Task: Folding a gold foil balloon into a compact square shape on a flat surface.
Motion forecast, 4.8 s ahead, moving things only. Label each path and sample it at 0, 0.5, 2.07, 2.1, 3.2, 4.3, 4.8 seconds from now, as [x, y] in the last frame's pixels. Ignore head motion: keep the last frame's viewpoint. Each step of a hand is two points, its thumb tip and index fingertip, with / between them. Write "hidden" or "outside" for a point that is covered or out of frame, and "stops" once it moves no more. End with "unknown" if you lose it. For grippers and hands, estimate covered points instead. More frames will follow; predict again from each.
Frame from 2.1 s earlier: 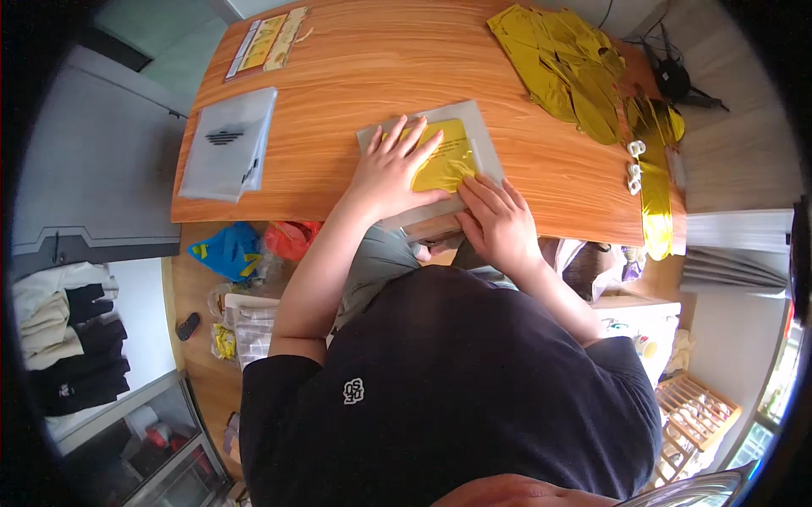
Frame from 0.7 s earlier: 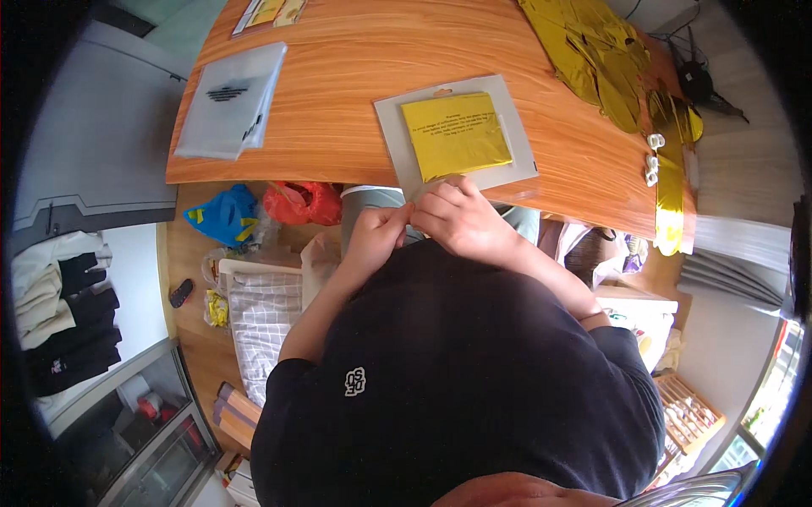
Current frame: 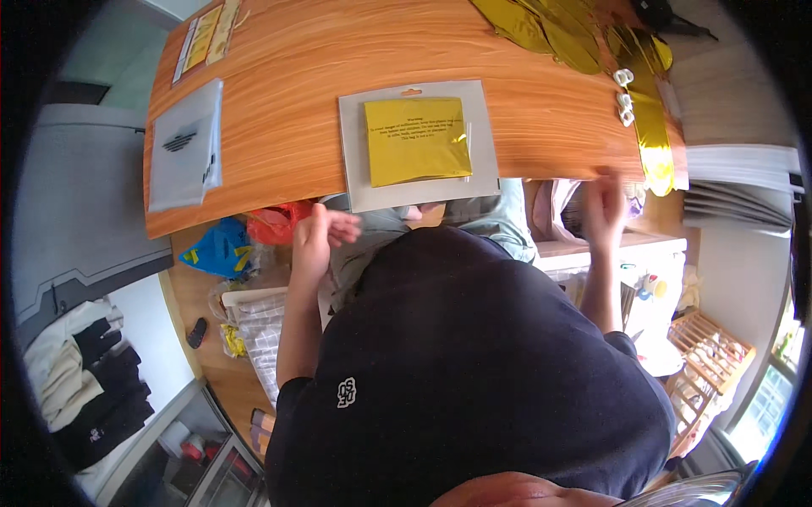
clear packet with card and folded gold balloons: [417, 143] [419, 146] [427, 162] [427, 162] [448, 148] [621, 320] [625, 317]
left hand: [332, 205]/[353, 219] [374, 218]/[375, 192] [335, 199]/[335, 175] [329, 201]/[334, 175] [421, 242]/[419, 191] [438, 225]/[430, 231] [319, 232]/[319, 230]
right hand: [591, 181]/[590, 165] [490, 204]/[490, 188] [505, 199]/[506, 195] [508, 197]/[508, 193] [497, 184]/[480, 163] [601, 341]/[607, 339] [614, 320]/[631, 313]

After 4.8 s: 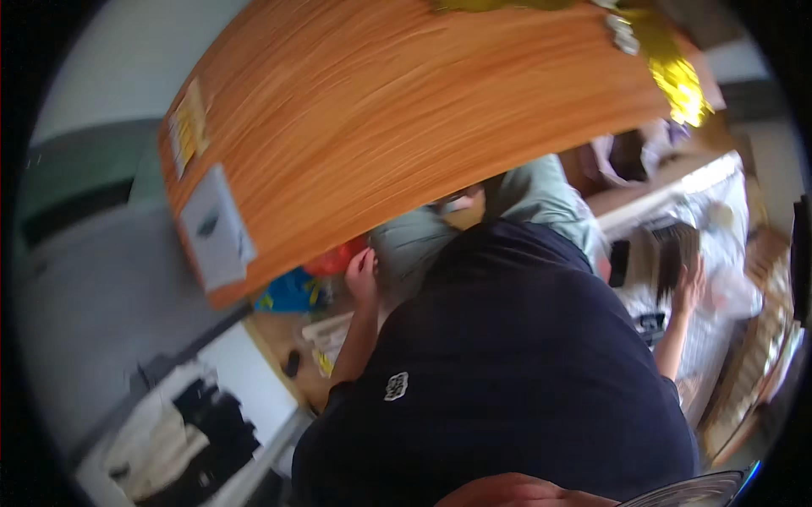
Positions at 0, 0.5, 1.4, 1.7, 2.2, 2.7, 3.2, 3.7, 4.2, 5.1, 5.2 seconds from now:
long white strip: [387, 203] [387, 203] [387, 203] [387, 203] [387, 203] hidden hidden hidden hidden [423, 213] [430, 213]
left hand: [370, 251]/[370, 248] [325, 256]/[321, 256] [331, 238]/[333, 236] [325, 250]/[319, 246] [355, 272]/[348, 271] [366, 286]/[357, 288] [373, 223]/[364, 227] [356, 232]/[347, 231] [393, 249]/[383, 242] [397, 225]/[388, 223] [401, 231]/[395, 230]
right hand: [687, 267]/[702, 256] [684, 258]/[707, 256] [672, 256]/[686, 247] [599, 262]/[618, 245] [613, 258]/[629, 245] [577, 268]/[581, 268] [569, 286]/[568, 286] [578, 263]/[576, 255] [571, 244]/[581, 235] [514, 197]/[513, 184] [480, 216]/[475, 198]

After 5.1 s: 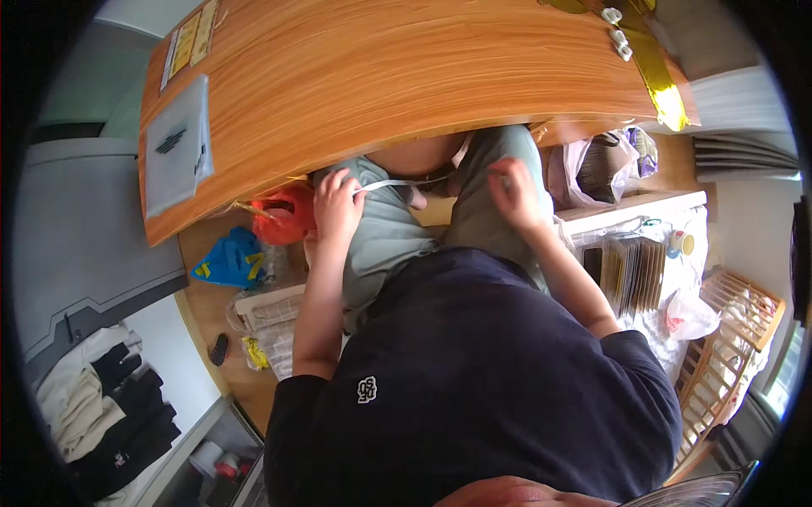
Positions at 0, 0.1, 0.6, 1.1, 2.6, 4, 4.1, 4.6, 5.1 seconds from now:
long white strip: [393, 184] [402, 182] [366, 209] [457, 328] [446, 202] [450, 195] stops
gold foil letter A balloon: outside outside outside outside outside outside outside outside [295, 36]
gold foil letter F balloon: [545, 27] [545, 27] [545, 27] [545, 27] [545, 27] [545, 27] outside outside outside
left hand: [364, 191]/[355, 188] [369, 197]/[362, 194] [200, 307]/[208, 300] [130, 319]/[138, 315] [340, 202]/[324, 197] [429, 12]/outside [440, 4]/outside [461, 2]/outside [149, 9]/outside
right hand: [493, 180]/[494, 165] [455, 194]/[454, 173] [481, 156]/[469, 145] [733, 210]/[734, 213] [526, 175]/[547, 155] outside outside outside outside

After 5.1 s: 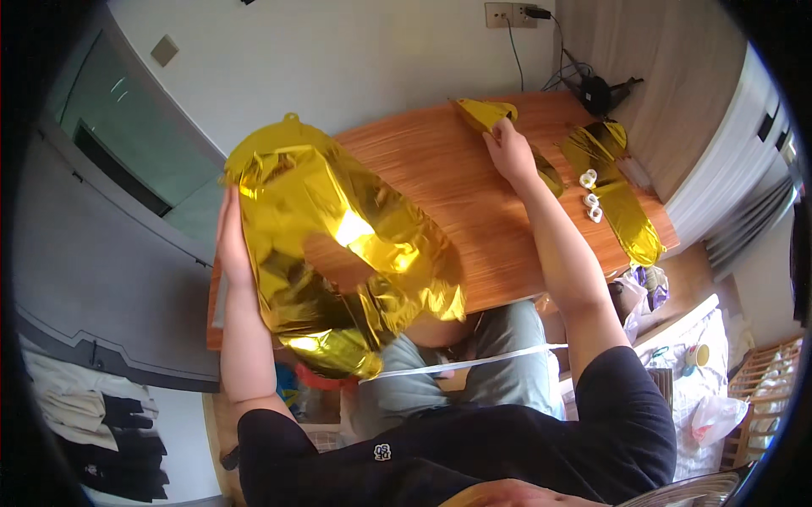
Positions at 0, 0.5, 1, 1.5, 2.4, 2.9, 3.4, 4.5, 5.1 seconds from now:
gold foil letter A balloon: [343, 241] [407, 236] [399, 237] [370, 209] [370, 209] [370, 209] [370, 209] [370, 209] [351, 239]
gold foil letter F balloon: [501, 133] [512, 121] [473, 177] [468, 182] [429, 256] [439, 261] [440, 213] [414, 240] [409, 235]
left hand: [243, 186]/[263, 167] [359, 190]/[333, 171] [391, 229]/[375, 185] [459, 202]/[456, 178] [374, 253]/[373, 263] [393, 248]/[380, 219] [369, 259]/[377, 248] [384, 301]/[392, 281] [336, 293]/[325, 257]
right hand: [490, 135]/[501, 131] [531, 104]/[518, 101] [498, 125]/[469, 130] [508, 139]/[475, 127] [451, 263]/[425, 252] [436, 275]/[407, 271] [428, 216]/[424, 211] [422, 253]/[404, 209] [426, 237]/[413, 210]

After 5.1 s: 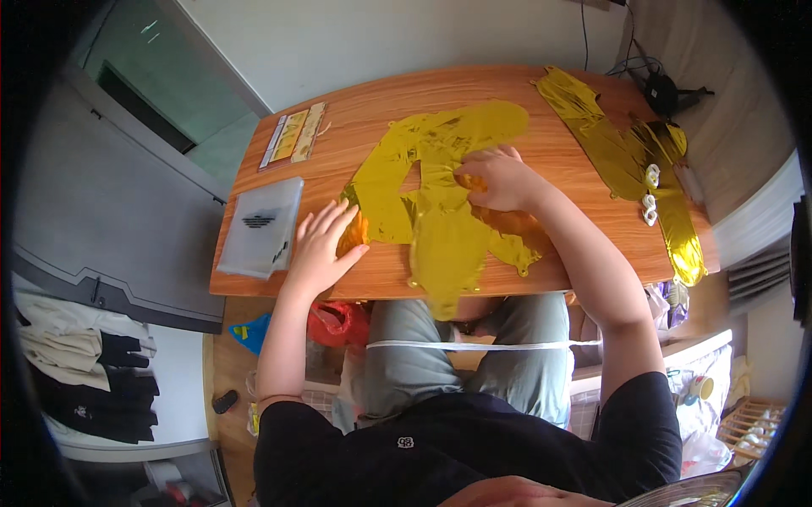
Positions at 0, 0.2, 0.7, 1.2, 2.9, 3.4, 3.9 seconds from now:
gold foil letter A balloon: [387, 190] [391, 191] [417, 183] [404, 198] hidden [419, 198] [418, 201]
gold foil letter F balloon: [450, 196] [465, 197] [484, 179] [471, 188] stops
gold foil letter L balloon: [596, 133] [596, 133] [596, 133] [596, 133] [596, 133] [579, 123] [547, 117]
left hand: [361, 247]/[355, 206] [366, 242]/[366, 203] [432, 186]/[431, 142] [421, 182]/[416, 134] unknown
right hand: [471, 202]/[460, 171] [466, 198]/[463, 168] [482, 176]/[492, 147] [469, 198]/[469, 159] [509, 154]/[518, 125] [566, 142]/[583, 141] [565, 111]/[568, 115]

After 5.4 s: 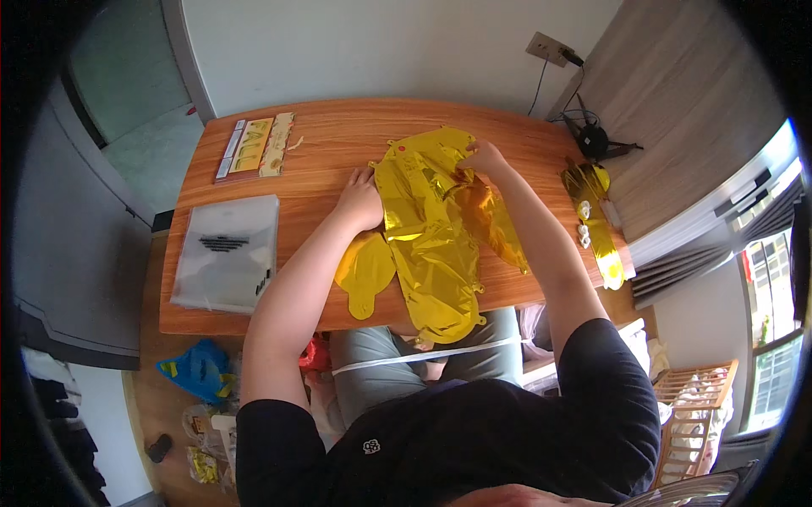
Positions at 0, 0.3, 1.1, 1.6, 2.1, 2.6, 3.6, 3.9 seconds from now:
gold foil letter A balloon: [374, 253] [375, 251] [382, 236] [377, 238] [385, 243] [382, 240] stops
left hand: [386, 196]/[384, 170] [391, 203]/[386, 172] [403, 209]/[388, 173] [387, 187]/[378, 155] [411, 215]/[407, 178] [407, 210]/[402, 174] [403, 203]/[386, 161] [392, 171]/[381, 150]
right hand: [455, 166]/[469, 149] [458, 150]/[469, 129] [479, 208]/[477, 196] [479, 227]/[478, 210] [478, 232]/[478, 215] stops

